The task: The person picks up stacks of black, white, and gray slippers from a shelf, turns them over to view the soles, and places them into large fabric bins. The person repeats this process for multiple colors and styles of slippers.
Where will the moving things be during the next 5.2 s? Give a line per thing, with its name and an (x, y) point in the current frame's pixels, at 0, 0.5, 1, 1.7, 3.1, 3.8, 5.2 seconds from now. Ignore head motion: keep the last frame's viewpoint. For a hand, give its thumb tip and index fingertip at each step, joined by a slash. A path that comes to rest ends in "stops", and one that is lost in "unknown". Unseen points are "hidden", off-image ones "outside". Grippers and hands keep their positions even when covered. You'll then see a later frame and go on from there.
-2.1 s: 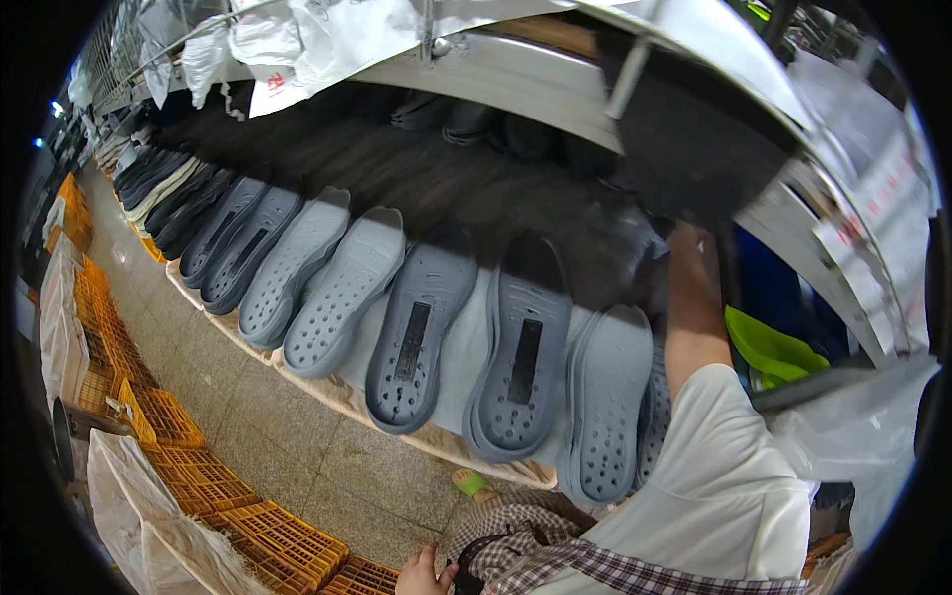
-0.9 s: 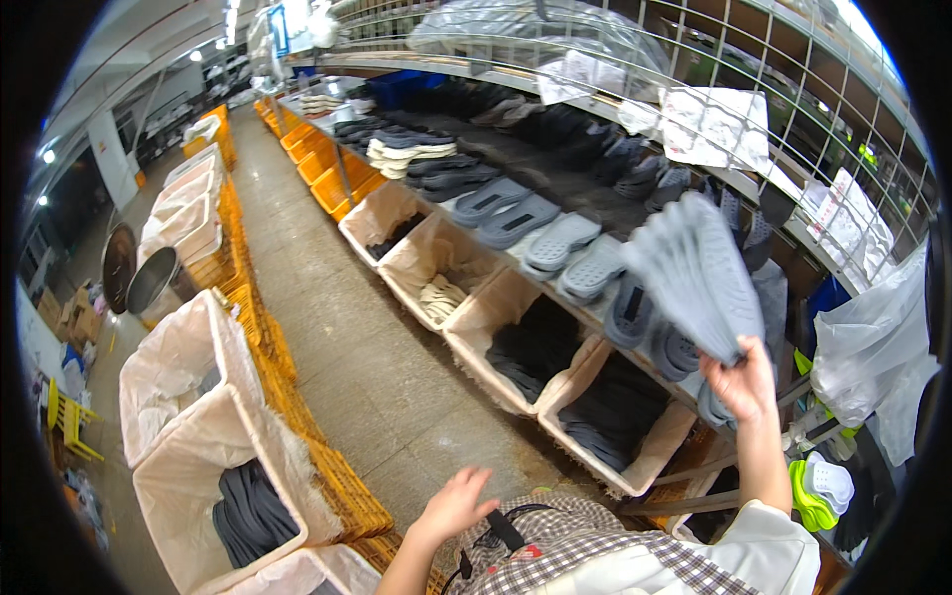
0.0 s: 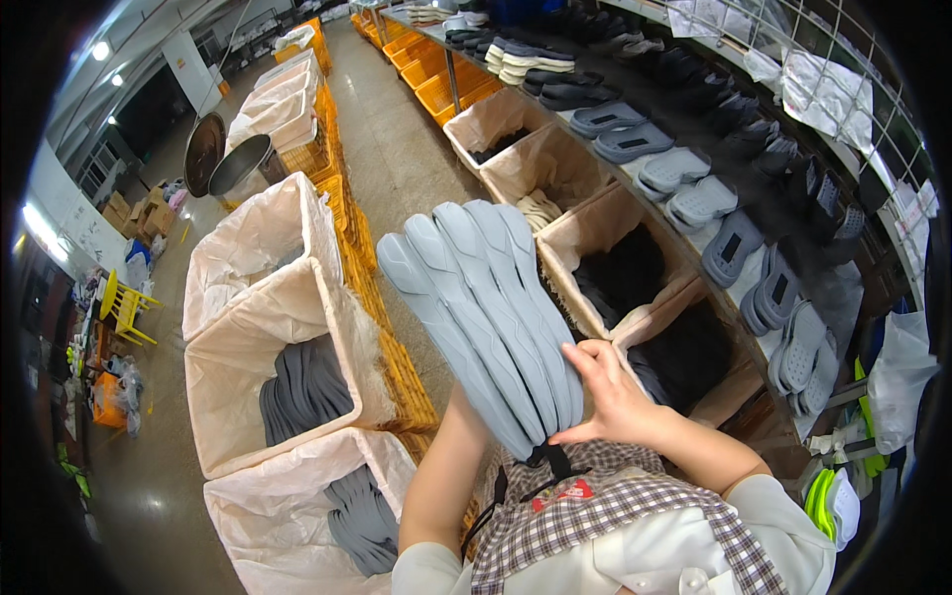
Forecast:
stack of gray slipper soles: (483, 324) (495, 329) (506, 333) (542, 347) (531, 360) (533, 367) (537, 372)
left hand: (468, 320)/(507, 297) (491, 321)/(534, 306) (504, 320)/(524, 300) (494, 358)/(501, 336) (475, 392)/(495, 364) (475, 399)/(495, 369) (492, 372)/(517, 356)
right hand: (556, 445)/(565, 344) (564, 398)/(577, 312) (556, 373)/(564, 308) (621, 328)/(583, 312) (629, 385)/(588, 331) (631, 393)/(596, 339) (619, 389)/(595, 341)

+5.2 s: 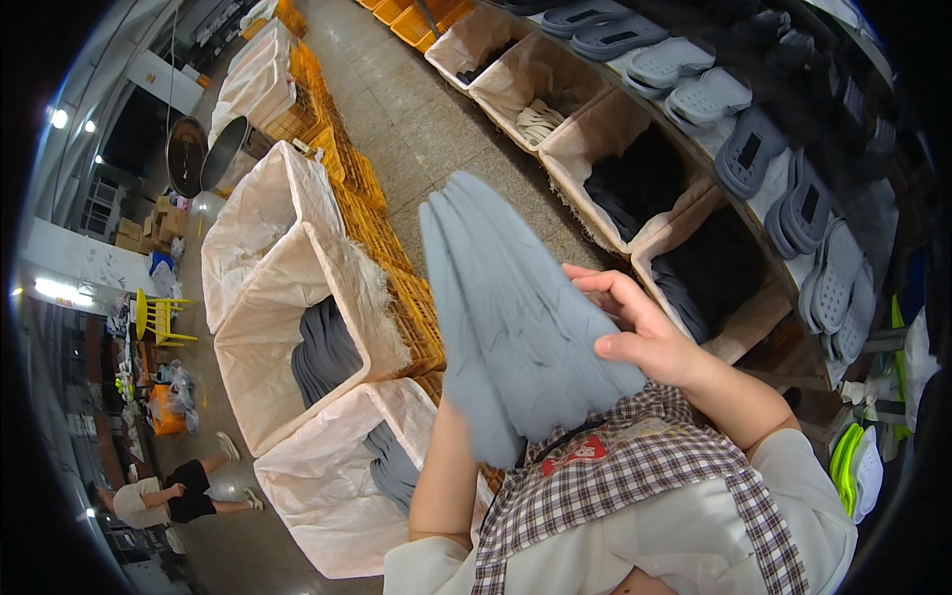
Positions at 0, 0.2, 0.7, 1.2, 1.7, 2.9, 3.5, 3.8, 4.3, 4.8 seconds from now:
stack of gray slipper soles: (513, 320) (469, 333) (462, 351) (529, 341) (520, 346) (519, 345) (483, 351) (482, 344) (523, 329) (532, 325)
left hand: (471, 320)/(502, 297) (440, 344)/(480, 308) (443, 356)/(478, 314) (492, 335)/(497, 309) unknown
right hand: (600, 344)/(573, 283) (665, 280)/(591, 241) (627, 311)/(566, 279) (581, 330)/(547, 296) (567, 360)/(547, 280) (558, 364)/(540, 263) (550, 384)/(529, 256) (550, 379)/(533, 249) (579, 325)/(525, 246) (593, 320)/(534, 252)

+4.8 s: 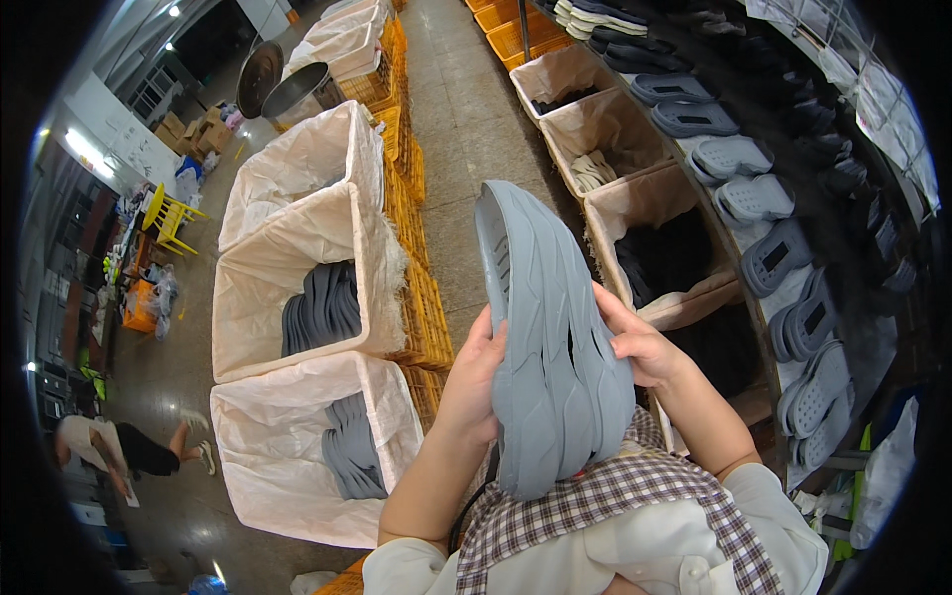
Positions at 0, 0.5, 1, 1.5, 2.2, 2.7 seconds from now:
stack of gray slipper soles: (550, 339) (555, 331) (538, 435) (316, 463) (330, 437) hidden
left hand: (510, 318)/(523, 294) (543, 331)/(488, 300) (487, 462)/(499, 407) (315, 511)/(295, 492) (339, 444)/(316, 444) (291, 414)/(277, 414)
right hand: (607, 349)/(569, 280) (579, 323)/(554, 309) (516, 411)/(511, 420) (343, 404)/(339, 386) (377, 434)/(372, 429) (355, 449)/(357, 442)

